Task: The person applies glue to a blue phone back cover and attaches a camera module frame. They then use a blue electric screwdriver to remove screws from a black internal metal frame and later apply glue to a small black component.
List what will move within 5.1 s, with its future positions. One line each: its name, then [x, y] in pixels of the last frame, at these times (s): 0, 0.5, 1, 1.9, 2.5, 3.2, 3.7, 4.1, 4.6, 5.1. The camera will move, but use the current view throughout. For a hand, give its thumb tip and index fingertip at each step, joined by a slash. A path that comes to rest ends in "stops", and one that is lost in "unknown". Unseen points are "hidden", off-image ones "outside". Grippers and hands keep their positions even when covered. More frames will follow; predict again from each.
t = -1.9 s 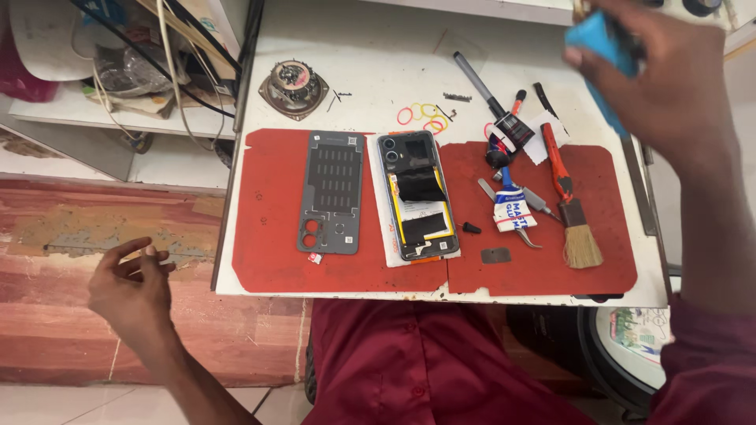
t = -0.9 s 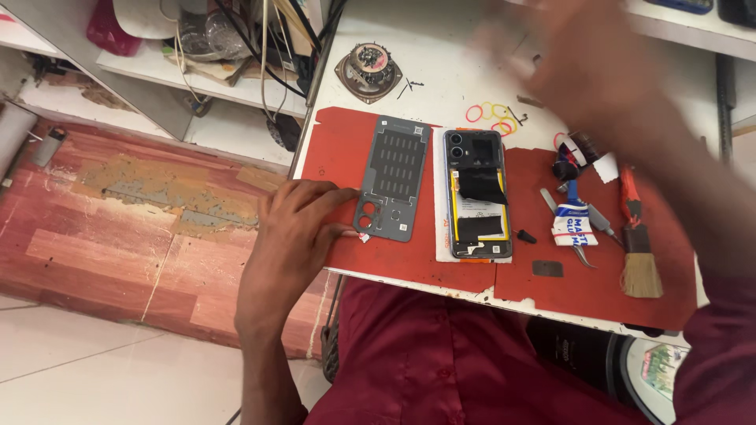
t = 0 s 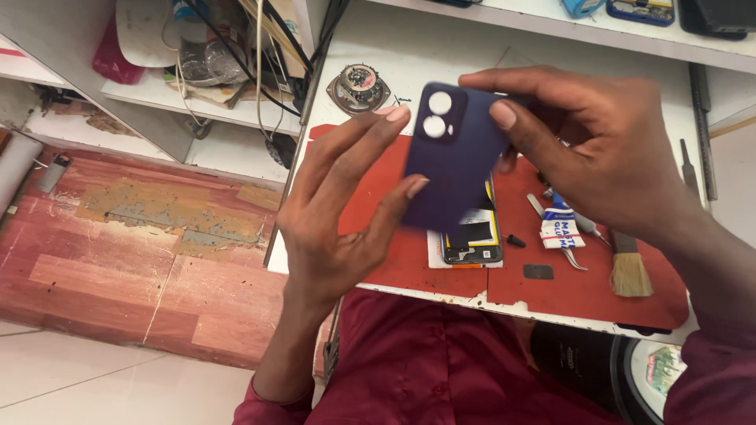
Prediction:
blue phone back cover: [455, 159] [489, 251] [485, 254] [496, 236] stops
dark camera module frame: [438, 114] [465, 201] [462, 196] [381, 178] [375, 182] [375, 182] [375, 182] [371, 181] [474, 240] [480, 246]
blue and white glue tube: [550, 213] [550, 213] [550, 213] [590, 232] [533, 282] [614, 269] [544, 252] [546, 255] [541, 244] [544, 243]
small blue glue cap: [547, 187] [547, 187] [547, 187] [574, 205] [510, 287] [360, 205] [356, 206] [353, 207] stops
left hand: [420, 182]/[396, 125] [474, 225]/[461, 175] [453, 215]/[454, 179] [365, 173]/[368, 157] [500, 311]/[528, 283] [369, 205]/[364, 196] [364, 203]/[346, 180] [367, 191]/[359, 176] [474, 259]/[478, 203] [465, 265]/[475, 220]
right hand: [492, 119]/[467, 90] [508, 229]/[502, 171] [512, 227]/[516, 195] [557, 240]/[580, 198] [527, 277]/[535, 258] [609, 274]/[589, 254] [540, 263]/[516, 241] [538, 262]/[519, 237] [523, 254]/[518, 222] [516, 265]/[509, 228]

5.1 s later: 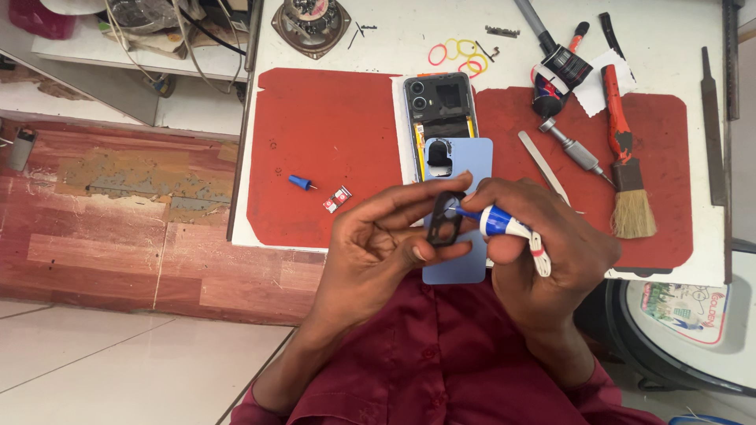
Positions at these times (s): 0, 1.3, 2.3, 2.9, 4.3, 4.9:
dark camera module frame: [445, 220] [453, 234] stops
blue and white glue tube: [509, 226] [505, 228] [506, 237] [519, 233] [499, 245] [496, 255]
left hand: [433, 240]/[449, 182] [439, 248]/[447, 198] stops
right hand: [488, 242]/[485, 191] [483, 237]/[486, 193] [494, 242]/[495, 201] [498, 237]/[504, 196] [480, 253]/[488, 210] [478, 263]/[483, 218]

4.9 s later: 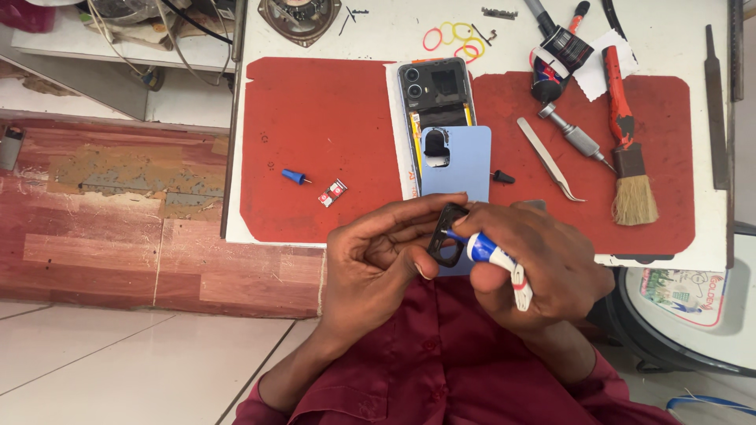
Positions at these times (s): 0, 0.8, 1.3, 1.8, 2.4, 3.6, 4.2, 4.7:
dark camera module frame: [449, 235] [450, 237] [451, 242] [449, 240] [449, 239] [446, 238] [433, 217] [409, 200]
blue and white glue tube: [491, 253] [501, 257] [506, 257] [508, 261] [511, 263] [518, 258] [556, 221] [552, 219]
left hand: [435, 251]/[442, 196] [438, 251]/[441, 196] [436, 253]/[445, 202] [441, 256]/[444, 197] [439, 251]/[440, 197] [436, 249]/[437, 197] [424, 228]/[420, 176] [403, 222]/[399, 162]
right hand: [473, 262]/[478, 214] [486, 270]/[483, 217] [488, 268]/[488, 216] [490, 269]/[492, 222] [496, 270]/[499, 225] [505, 263]/[506, 222] [588, 243]/[519, 204] [550, 247]/[540, 196]

